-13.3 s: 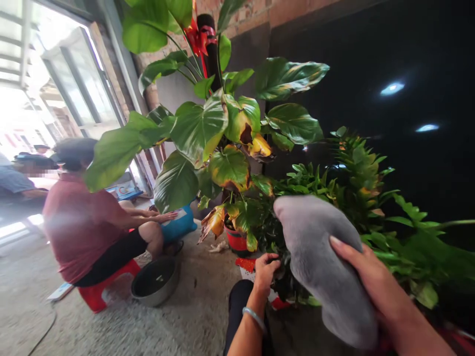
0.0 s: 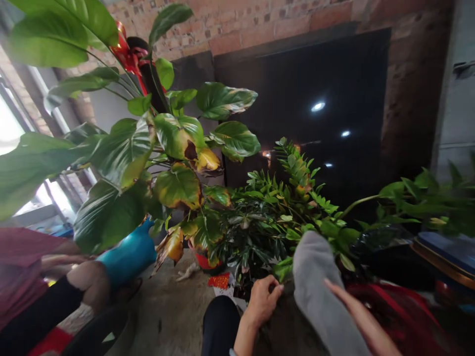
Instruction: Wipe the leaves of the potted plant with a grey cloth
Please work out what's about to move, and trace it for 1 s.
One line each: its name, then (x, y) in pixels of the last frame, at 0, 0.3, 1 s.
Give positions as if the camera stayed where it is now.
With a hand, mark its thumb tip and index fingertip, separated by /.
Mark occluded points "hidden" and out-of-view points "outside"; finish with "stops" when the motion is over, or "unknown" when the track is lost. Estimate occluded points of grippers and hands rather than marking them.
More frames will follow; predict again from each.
grey cloth: (324, 295) (316, 288) (298, 274)
left hand: (279, 287)/(281, 295) (277, 289)/(280, 295) (242, 263)/(242, 264)

